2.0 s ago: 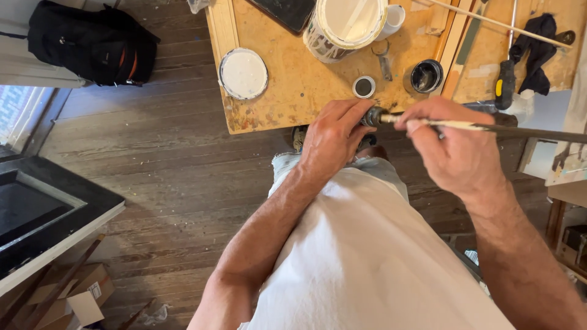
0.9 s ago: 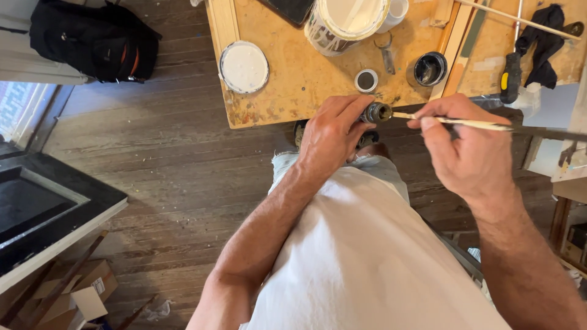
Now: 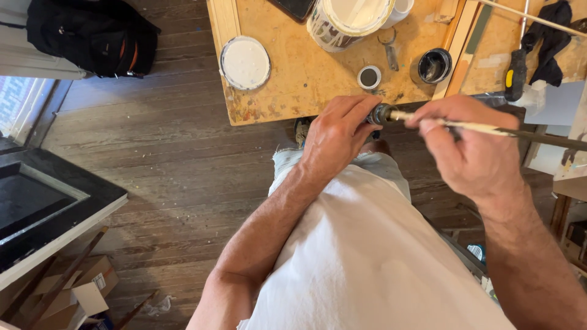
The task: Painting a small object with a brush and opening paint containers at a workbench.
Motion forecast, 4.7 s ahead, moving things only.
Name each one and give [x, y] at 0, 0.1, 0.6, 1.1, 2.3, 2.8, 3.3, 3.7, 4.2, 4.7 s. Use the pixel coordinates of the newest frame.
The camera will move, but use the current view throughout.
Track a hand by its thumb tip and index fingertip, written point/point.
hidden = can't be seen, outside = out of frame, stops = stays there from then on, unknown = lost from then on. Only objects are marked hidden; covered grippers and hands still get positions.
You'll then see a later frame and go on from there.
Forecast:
small dark glass paint bottle: [378, 115] [382, 115] [378, 115] [380, 117] [374, 116] [391, 125] [348, 114] [340, 116] [351, 117] [355, 118]
half-black wooden stirring stick: [495, 131] [495, 132] [497, 132] [498, 137] [533, 89] [542, 107] [430, 83] [473, 98] [512, 113] [513, 138]
left hand: [380, 123]/[378, 98] [378, 123]/[378, 99] [379, 125]/[378, 99] [378, 125]/[377, 101] [376, 127]/[366, 101] [400, 134]/[389, 108] [357, 125]/[346, 98] [349, 125]/[338, 102] [359, 127]/[346, 103] [359, 128]/[350, 104]
right hand: [427, 118]/[415, 118] [430, 120]/[418, 123] [427, 114]/[416, 114] [431, 121]/[418, 124] [435, 108]/[426, 112] [443, 132]/[430, 131] [390, 99]/[379, 99] [374, 125]/[370, 126] [406, 117]/[394, 114] [410, 122]/[399, 126]

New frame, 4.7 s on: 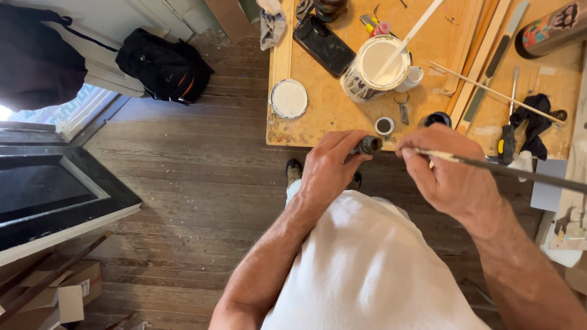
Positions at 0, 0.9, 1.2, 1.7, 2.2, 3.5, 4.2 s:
small dark glass paint bottle: [367, 146] [366, 141] [372, 146] [367, 143] [372, 141] [372, 145] [483, 187]
half-black wooden stirring stick: [482, 164] [475, 160] [475, 149] [471, 151] [474, 138] [483, 149] [584, 231]
left hand: [369, 155]/[364, 134] [367, 149]/[363, 129] [371, 155]/[369, 133] [367, 150]/[365, 130] [371, 151]/[369, 129] [372, 154]/[371, 131] [482, 195]/[492, 176]
right hand: [408, 146]/[400, 150] [409, 140]/[400, 141] [409, 145]/[396, 150] [403, 145]/[393, 147] [416, 138]/[405, 144] [465, 141]/[460, 143] [541, 210]/[537, 205]

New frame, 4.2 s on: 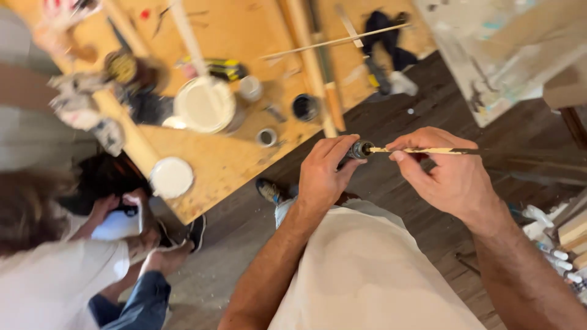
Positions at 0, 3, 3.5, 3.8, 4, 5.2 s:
small dark glass paint bottle: [359, 150] outside outside outside [482, 46] [276, 176]
half-black wooden stirring stick: [440, 150] hidden outside outside outside [337, 156]
left hand: [365, 157]/[358, 138] outside outside outside [489, 58]/[481, 35] [288, 183]/[276, 164]

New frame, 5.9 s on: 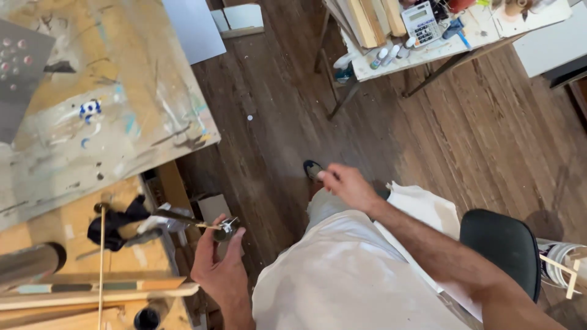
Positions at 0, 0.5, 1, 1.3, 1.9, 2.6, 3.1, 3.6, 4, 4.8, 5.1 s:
small dark glass paint bottle: [223, 230] [264, 139] [237, 202] [229, 284] outside outside outside [226, 266] [243, 161] outside outside
half-black wooden stirring stick: [183, 218] [266, 133] [254, 149] [200, 220] outside outside [248, 269] [250, 240] [269, 135] outside outside
left hand: [240, 231]/[220, 219] [280, 137]/[264, 127] [252, 190]/[225, 195] [238, 269]/[215, 283] outside outside outside [242, 262]/[220, 251] [257, 162]/[242, 147] outside outside
right hand: [320, 177]/[329, 189] [338, 112]/[343, 118] [253, 141]/[264, 149] [241, 217]/[244, 221] [237, 316]/[237, 314] outside [239, 309]/[232, 302] [247, 246]/[249, 253] [279, 164]/[279, 168] outside outside

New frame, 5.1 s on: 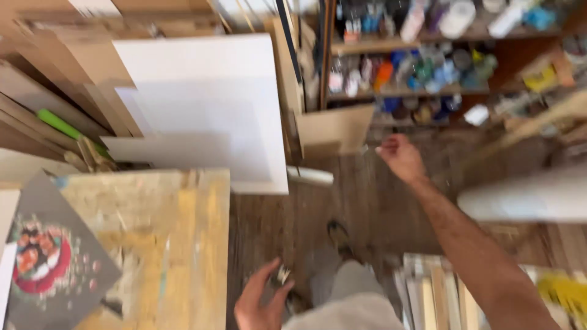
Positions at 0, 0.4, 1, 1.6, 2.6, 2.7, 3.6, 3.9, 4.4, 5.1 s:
small dark glass paint bottle: [275, 279] [280, 266] [299, 226] outside outside outside outside outside outside outside
half-black wooden stirring stick: [284, 275] [284, 258] [301, 229] outside outside outside outside outside outside outside
white bottle of red paint: [413, 23] [409, 25] [406, 47] [254, 328] outside outside outside outside outside outside
white bottle cap with red mark: [420, 7] [415, 15] [415, 36] [252, 318] outside outside outside outside outside outside
left hand: [291, 284]/[280, 263] [298, 268]/[279, 246] [311, 224]/[293, 209] outside outside outside outside outside outside outside
right hand: [379, 149]/[387, 143] [405, 41]/[417, 29] [403, 59]/[420, 43] [288, 270]/[275, 245] outside outside outside outside outside outside

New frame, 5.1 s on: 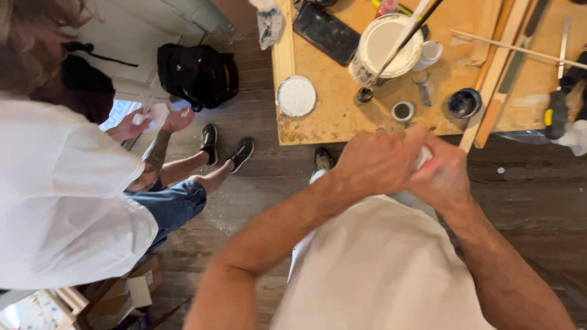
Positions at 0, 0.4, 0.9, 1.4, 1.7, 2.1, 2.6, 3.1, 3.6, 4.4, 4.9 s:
white bottle of red paint: [420, 161] [407, 158] [394, 149] [393, 147] [380, 142] [388, 124] [413, 111] [414, 118] [417, 110] [408, 100] [408, 102]
white bottle cap with red mark: [425, 159] [410, 156] [393, 146] [388, 143] [374, 138] [328, 132] [342, 131] [344, 121] [339, 120] [331, 118] [335, 122]
left hand: [430, 167]/[408, 150] [405, 177]/[411, 140] [412, 165]/[381, 134] [392, 163]/[379, 121] [380, 154]/[357, 135] [340, 149]/[324, 116] [350, 144]/[341, 115] [359, 127]/[343, 99] [369, 111]/[370, 91] [348, 115]/[342, 113] [344, 128]/[334, 119]
right hand: [401, 165]/[412, 161] [385, 165]/[402, 141] [386, 152]/[388, 131] [382, 160]/[388, 132] [366, 154]/[376, 124] [366, 143]/[389, 108] [395, 126]/[418, 93] [399, 133]/[414, 104] [405, 123]/[421, 97] [401, 112]/[406, 85] [403, 111]/[405, 83]

